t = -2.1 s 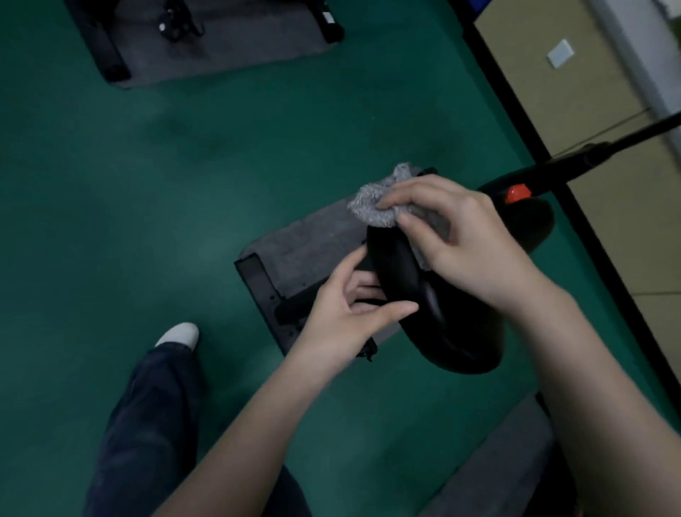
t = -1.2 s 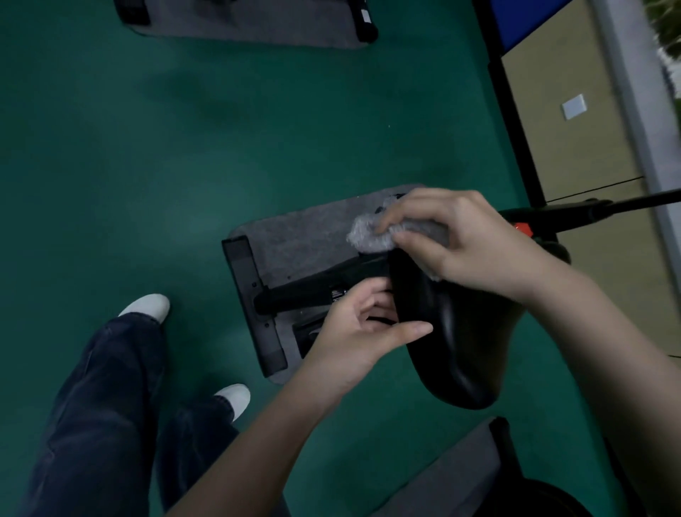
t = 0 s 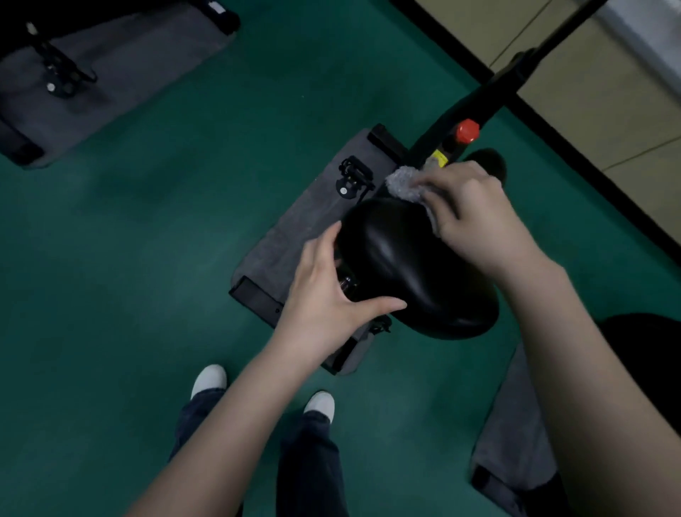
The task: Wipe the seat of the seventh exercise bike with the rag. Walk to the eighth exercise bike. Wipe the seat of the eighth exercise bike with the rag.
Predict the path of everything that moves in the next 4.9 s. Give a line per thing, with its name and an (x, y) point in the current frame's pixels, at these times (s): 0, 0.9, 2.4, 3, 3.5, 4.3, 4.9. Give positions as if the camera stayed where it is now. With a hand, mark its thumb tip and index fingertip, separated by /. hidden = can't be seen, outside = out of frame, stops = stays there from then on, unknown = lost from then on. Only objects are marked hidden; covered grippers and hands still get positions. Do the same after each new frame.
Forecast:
gray rag: (413, 185) (639, 463) outside outside outside outside outside
left hand: (406, 307)/(347, 220) (485, 405)/(494, 300) outside outside outside outside outside
right hand: (429, 194)/(414, 186) (622, 457)/(655, 437) outside outside outside outside outside

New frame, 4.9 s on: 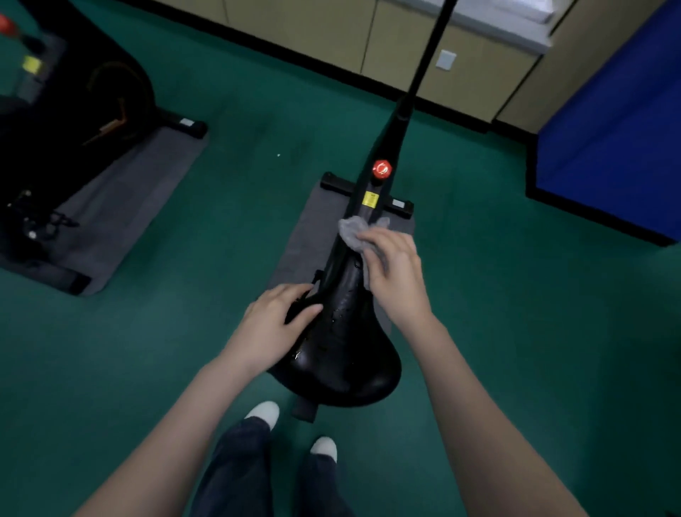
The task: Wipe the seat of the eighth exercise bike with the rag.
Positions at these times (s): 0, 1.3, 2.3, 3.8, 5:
gray rag: (360, 239) (380, 287) (377, 319) (396, 389) (351, 348)
left hand: (319, 305)/(314, 283) (312, 331)/(316, 292) (295, 394)/(302, 298) (295, 398)/(303, 307) (285, 395)/(299, 300)
right hand: (368, 251)/(358, 239) (373, 291)/(378, 275) (374, 332)/(374, 310) (395, 394)/(404, 374) (351, 370)/(350, 348)

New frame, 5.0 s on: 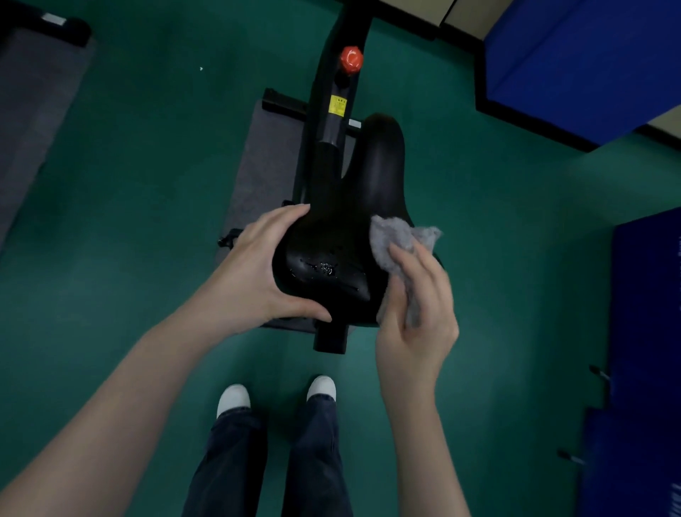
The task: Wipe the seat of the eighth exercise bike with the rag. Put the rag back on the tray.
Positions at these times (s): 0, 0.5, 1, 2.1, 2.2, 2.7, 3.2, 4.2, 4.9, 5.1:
gray rag: (398, 252) (414, 270) (430, 289) (322, 336) (310, 332) (305, 331) (261, 295) (397, 223) outside outside
left hand: (334, 321)/(314, 204) (334, 321)/(319, 205) (338, 316)/(265, 228) (386, 316)/(352, 306) (387, 316)/(349, 306) (388, 318)/(348, 304) (378, 321)/(291, 283) (308, 329)/(278, 287) (547, 312)/(532, 284) outside

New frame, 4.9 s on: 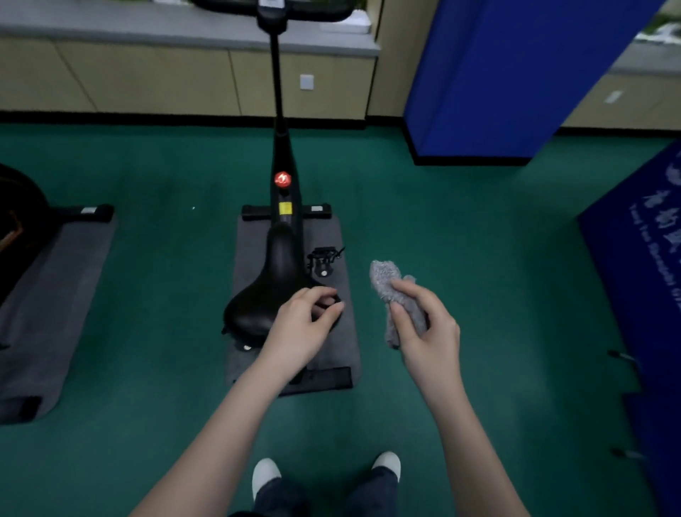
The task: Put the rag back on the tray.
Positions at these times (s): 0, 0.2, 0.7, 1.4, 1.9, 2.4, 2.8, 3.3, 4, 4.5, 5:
gray rag: (396, 298) (468, 298) (593, 280) (549, 154) (538, 95) (533, 43) (483, 18) outside outside outside outside
left hand: (340, 304)/(339, 292) (439, 283)/(443, 290) (586, 256)/(598, 264) (548, 135)/(555, 142) (528, 72)/(526, 87) (519, 29)/(526, 32) (466, 8)/(471, 16) outside outside outside outside
right hand: (392, 305)/(388, 285) (460, 304)/(467, 280) (595, 283)/(610, 257) (562, 136)/(536, 151) (547, 102)/(547, 92) (544, 36)/(544, 30) (498, 9)/(497, 12) outside outside outside outside

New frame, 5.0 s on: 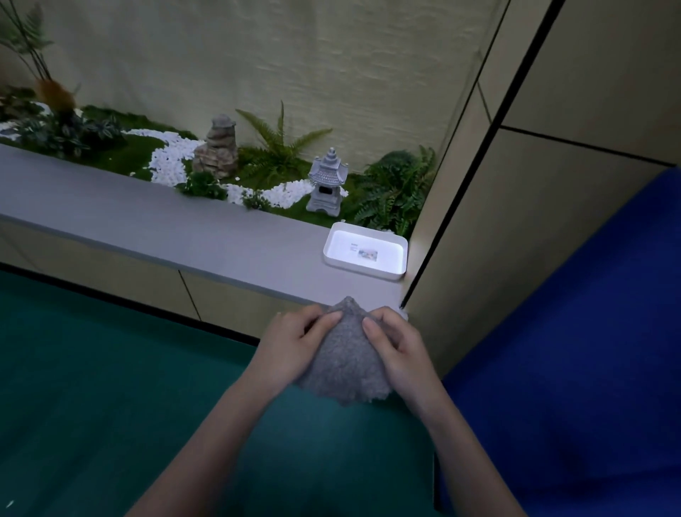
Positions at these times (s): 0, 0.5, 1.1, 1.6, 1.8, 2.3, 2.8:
gray rag: (347, 357) (350, 265) (364, 211) (374, 205) (382, 221) (355, 238) (362, 249)
left hand: (338, 311)/(336, 339) (345, 220)/(352, 236) (347, 194)/(348, 200) (337, 195)/(339, 197) (337, 211)/(338, 211) (332, 239)/(328, 231) (331, 243)/(328, 235)
right hand: (361, 319)/(359, 335) (376, 251)/(338, 262) (380, 200)/(378, 197) (380, 198)/(378, 195) (387, 214)/(386, 212) (359, 232)/(359, 232) (371, 246)/(377, 239)

